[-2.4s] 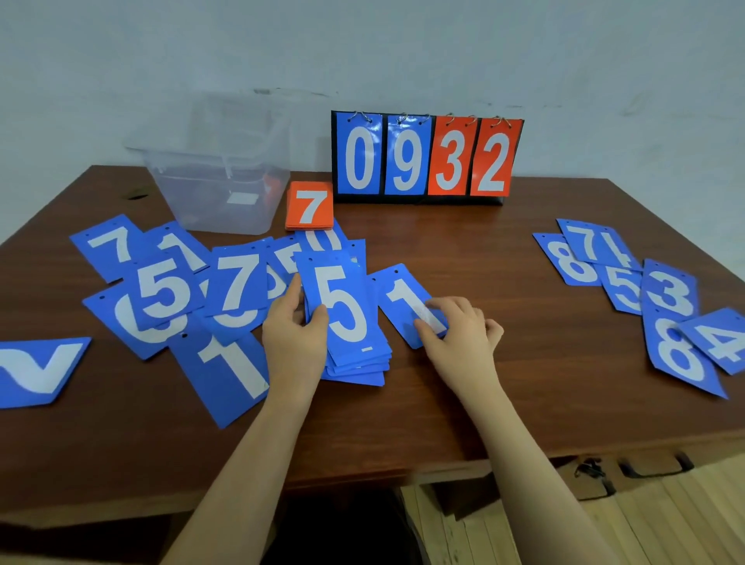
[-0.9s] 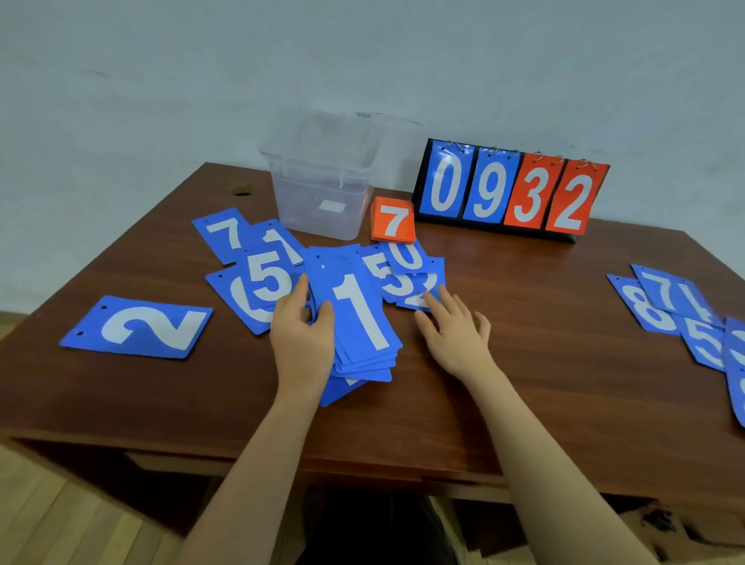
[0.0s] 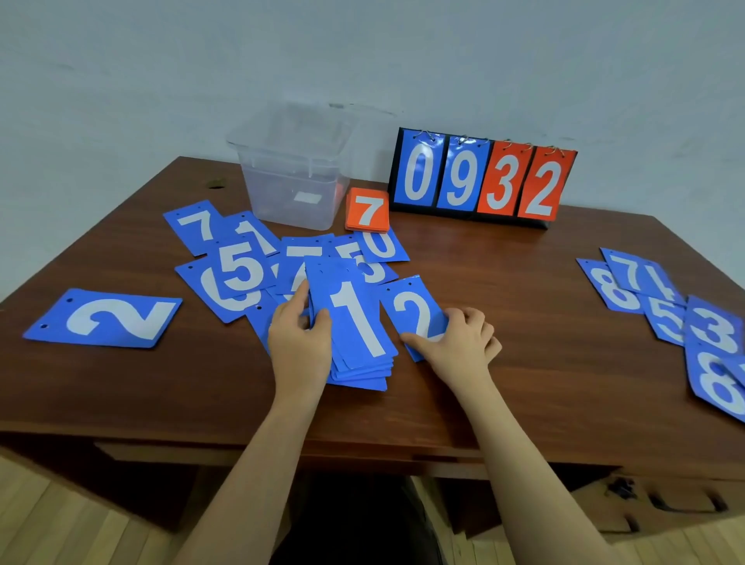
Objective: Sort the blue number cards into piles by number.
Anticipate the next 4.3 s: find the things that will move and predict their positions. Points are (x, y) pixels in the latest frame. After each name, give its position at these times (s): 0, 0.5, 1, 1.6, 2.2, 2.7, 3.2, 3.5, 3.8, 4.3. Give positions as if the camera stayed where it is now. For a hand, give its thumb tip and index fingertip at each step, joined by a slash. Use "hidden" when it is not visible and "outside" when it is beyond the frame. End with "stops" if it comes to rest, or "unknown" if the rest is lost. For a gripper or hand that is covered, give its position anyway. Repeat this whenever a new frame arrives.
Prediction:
stack of blue number cards: (352, 324) (340, 330) (307, 334) (217, 355) (262, 354) (286, 337) (313, 314) (297, 306) (302, 308) (322, 319)
blue number 2 card: (414, 316) (414, 284) (303, 317) (208, 346) (252, 342) (279, 329) hidden hidden hidden hidden
blue number 1 card: (272, 319) (272, 319) (281, 328) (290, 338) (347, 339) (354, 296) (319, 299) (295, 295) (299, 298) (320, 309)
blue number 5 card: (361, 262) (361, 262) (361, 262) (361, 262) (361, 262) (361, 262) (361, 262) (361, 262) (368, 277) (387, 308)
left hand: (322, 306)/(303, 278) (308, 316)/(285, 288) (279, 319)/(251, 288) (176, 343)/(146, 316) (226, 336)/(202, 309) (249, 325)/(225, 298) (294, 296)/(270, 271) (264, 291)/(244, 268) (269, 292)/(251, 269) (289, 304)/(273, 280)
right hand: (403, 330)/(446, 307) (441, 309)/(452, 271) (330, 329)/(340, 302) (292, 340)/(331, 322) (348, 344)/(382, 325) (378, 305)/(395, 284) (337, 315)/(350, 288) (358, 282)/(367, 267) (367, 304)/(370, 290) (379, 313)/(421, 304)

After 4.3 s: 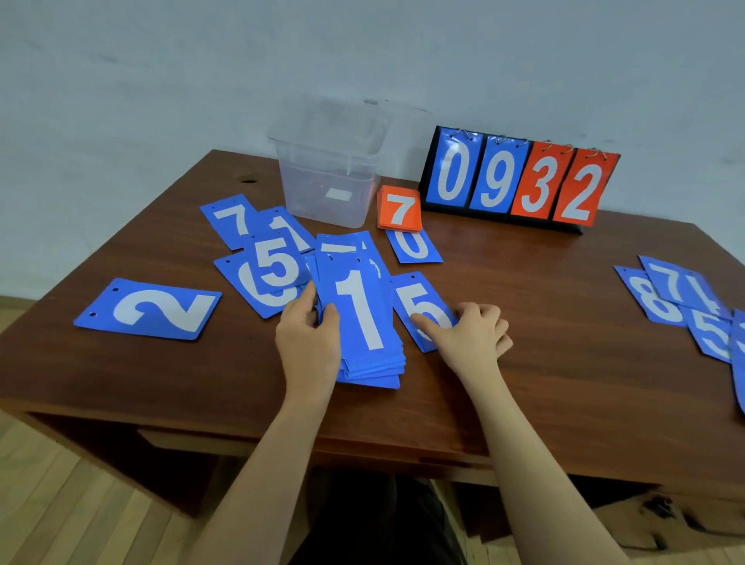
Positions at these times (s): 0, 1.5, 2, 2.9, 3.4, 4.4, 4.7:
stack of blue number cards: (361, 319) (349, 286) (354, 313) (334, 316) (305, 315) (332, 325) (329, 321)
blue number 5 card: (421, 310) (345, 278) (351, 303) (329, 307) hidden hidden hidden
blue number 0 card: (411, 242) (411, 242) (421, 298) (403, 272) (300, 292) (325, 307) (322, 302)
blue number 7 card: (339, 248) (339, 248) (339, 248) (339, 248) (339, 248) (392, 302) (394, 297)
blue number 5 card: (371, 261) (371, 261) (371, 261) (371, 261) (371, 261) (418, 298) (419, 297)
left hand: (329, 303)/(313, 278) (319, 271)/(295, 249) (326, 295)/(304, 272) (298, 300)/(272, 273) (274, 296)/(246, 277) (302, 306)/(276, 284) (298, 299)/(270, 277)
right hand: (415, 315)/(456, 307) (400, 264)/(403, 252) (425, 315)/(422, 327) (420, 294)/(439, 264) (320, 304)/(332, 280) (393, 318)/(428, 304) (383, 322)/(430, 303)

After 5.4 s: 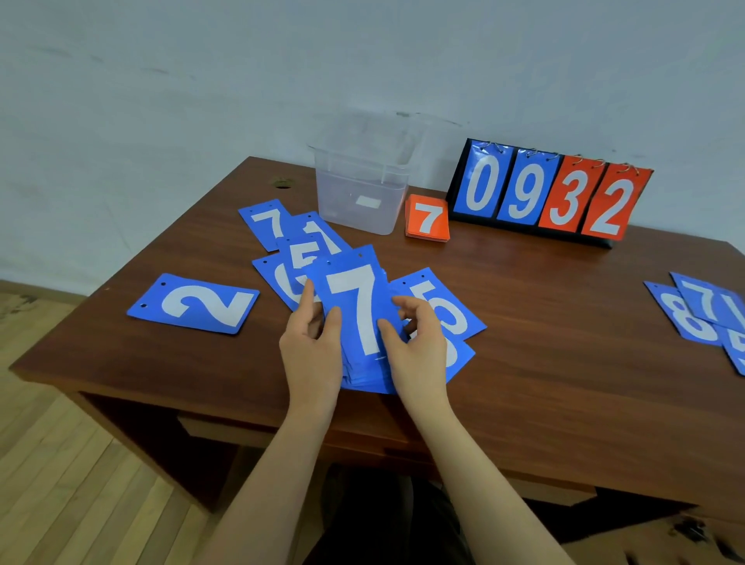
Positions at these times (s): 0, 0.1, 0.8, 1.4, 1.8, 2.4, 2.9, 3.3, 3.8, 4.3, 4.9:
stack of blue number cards: (356, 328) (356, 331) (350, 330) (369, 332) (374, 324) (378, 327) (380, 327) (377, 322) (338, 304) (353, 321) (356, 318)
blue number 7 card: (354, 306) (351, 313) (338, 314) hidden hidden hidden hidden hidden hidden hidden hidden
blue number 8 card: (447, 353) (447, 353) (420, 334) (373, 310) (372, 311) (380, 314) (366, 304) hidden hidden hidden hidden
blue number 5 card: (438, 306) (438, 306) (438, 306) (438, 306) (436, 305) (465, 284) (419, 299) (373, 297) (322, 284) (340, 301) (343, 299)
blue number 2 card: (197, 304) (197, 304) (197, 304) (197, 304) (197, 304) (197, 304) (197, 304) (197, 304) (192, 301) (263, 330) (280, 299)
left hand: (334, 308)/(305, 278) (333, 312)/(304, 281) (317, 311)/(289, 284) (340, 308)/(318, 277) (341, 303)/(318, 274) (343, 304)/(321, 275) (348, 303)/(324, 275) (340, 299)/(319, 271) (241, 293)/(209, 272) (280, 324)/(243, 300) (259, 289)/(234, 254)
right hand: (383, 318)/(392, 297) (382, 320)/(388, 302) (432, 323)/(444, 314) (397, 306)/(405, 287) (436, 307)/(464, 294) (483, 303)/(492, 280) (417, 322)/(435, 296) (393, 309)/(420, 282) (352, 294)/(375, 253) (369, 307)/(395, 271) (370, 304)/(395, 269)

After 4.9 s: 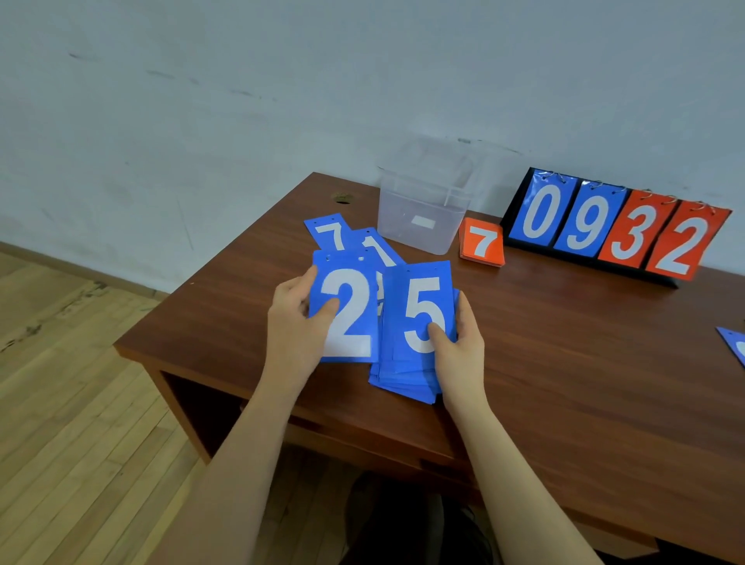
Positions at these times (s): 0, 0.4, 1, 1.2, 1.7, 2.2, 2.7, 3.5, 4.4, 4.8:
stack of blue number cards: (414, 333) (411, 326) (432, 319) (429, 328) (427, 335) (429, 326) (434, 326) (425, 333) (445, 298) (455, 319)
blue number 5 card: (423, 313) (433, 269) hidden hidden hidden hidden hidden hidden hidden hidden
blue number 2 card: (346, 308) (403, 318) (433, 312) (431, 322) (430, 329) (439, 318) hidden hidden hidden hidden
blue number 5 card: (378, 285) (378, 285) (368, 278) (369, 309) (369, 317) (396, 303) (433, 320) (425, 327) (465, 305) (473, 328)
blue number 6 card: (346, 290) (346, 290) (354, 294) (345, 320) (338, 345) (335, 344) (352, 330) (352, 324) (436, 292) (447, 315)
blue number 1 card: (375, 248) (375, 248) (375, 248) (375, 248) (375, 248) (375, 248) (375, 248) (375, 248) (378, 249) (394, 297)
left hand: (331, 297)/(311, 262) (399, 307)/(372, 270) (380, 295)/(373, 279) (372, 308)/(362, 320) (379, 318)/(359, 281) (392, 297)/(375, 259) (362, 315)/(333, 283) (340, 307)/(331, 270) (397, 266)/(386, 255) (403, 312)/(394, 324)
right hand: (431, 320)/(456, 289) (427, 308)/(445, 279) (452, 301)/(474, 278) (451, 311)/(474, 286) (451, 318)/(471, 293) (457, 310)/(472, 286) (458, 310)/(478, 283) (449, 315)/(470, 290) (469, 281)/(486, 261) (479, 303)/(495, 280)

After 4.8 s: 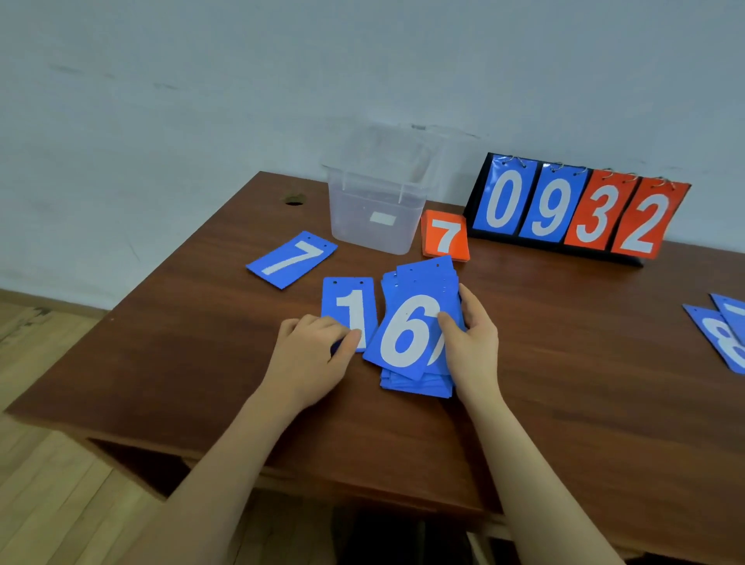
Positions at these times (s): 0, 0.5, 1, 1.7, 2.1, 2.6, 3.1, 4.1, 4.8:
stack of blue number cards: (419, 330) (430, 353) (419, 349) (406, 322) (402, 328) (409, 349) (404, 349) (437, 344) (647, 376)
blue number 5 card: (440, 335) (455, 362) (441, 360) hidden hidden hidden hidden hidden hidden
blue number 6 card: (407, 330) (420, 358) (408, 353) hidden hidden hidden hidden hidden hidden
blue number 1 card: (349, 313) (350, 322) (357, 304) (399, 323) (397, 330) (405, 353) (402, 355) hidden hidden
blue number 7 card: (292, 259) (292, 259) (292, 259) (293, 259) (310, 289) (310, 331) (324, 357) (433, 349) (642, 377)
left hand: (357, 332)/(351, 343) (366, 334)/(339, 296) (346, 307)/(325, 262) (328, 288)/(309, 268) (339, 304)/(335, 293) (344, 344)/(304, 310) (333, 342)/(314, 306) (413, 287)/(412, 244) (650, 363)/(601, 288)
right hand: (443, 311)/(459, 283) (457, 335)/(472, 302) (445, 333)/(461, 304) (428, 304)/(445, 277) (426, 311)/(440, 281) (436, 333)/(448, 300) (431, 333)/(442, 299) (477, 325)/(486, 284) (692, 369)/(704, 333)

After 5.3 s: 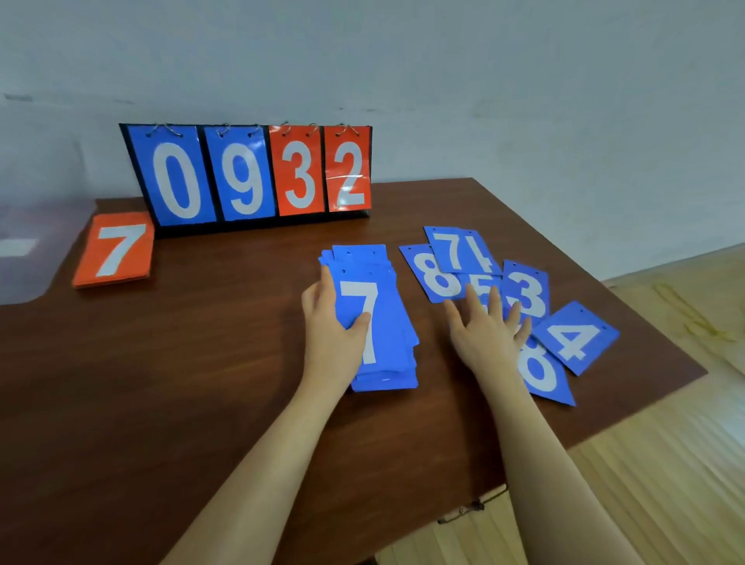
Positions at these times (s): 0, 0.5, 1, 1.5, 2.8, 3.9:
stack of blue number cards: (370, 319) (283, 360) (263, 389) (241, 417) (64, 471) (140, 439)
blue number 7 card: (361, 319) (273, 362) (252, 394) (227, 423) hidden hidden
blue number 8 card: (539, 368) (436, 364) (383, 374) (352, 401) outside hidden
blue number 8 card: (433, 274) (325, 335) (287, 418) (287, 418) (172, 440) (96, 459)
blue number 5 card: (483, 292) (350, 311) (305, 348) stops
blue number 3 card: (525, 291) (411, 296) (376, 303) stops
blue number 7 card: (448, 248) (419, 251) (402, 259) stops
blue number 1 card: (478, 254) (408, 264) (374, 250) stops
left hand: (362, 309)/(324, 258) (275, 353)/(222, 301) (250, 381)/(195, 319) (224, 408)/(163, 343) (23, 464)/outside (115, 427)/(28, 373)
right hand: (449, 302)/(471, 286) (354, 334)/(347, 320) (366, 374)/(418, 356) (388, 384)/(393, 349) (176, 422)/(212, 368) (191, 404)/(201, 371)

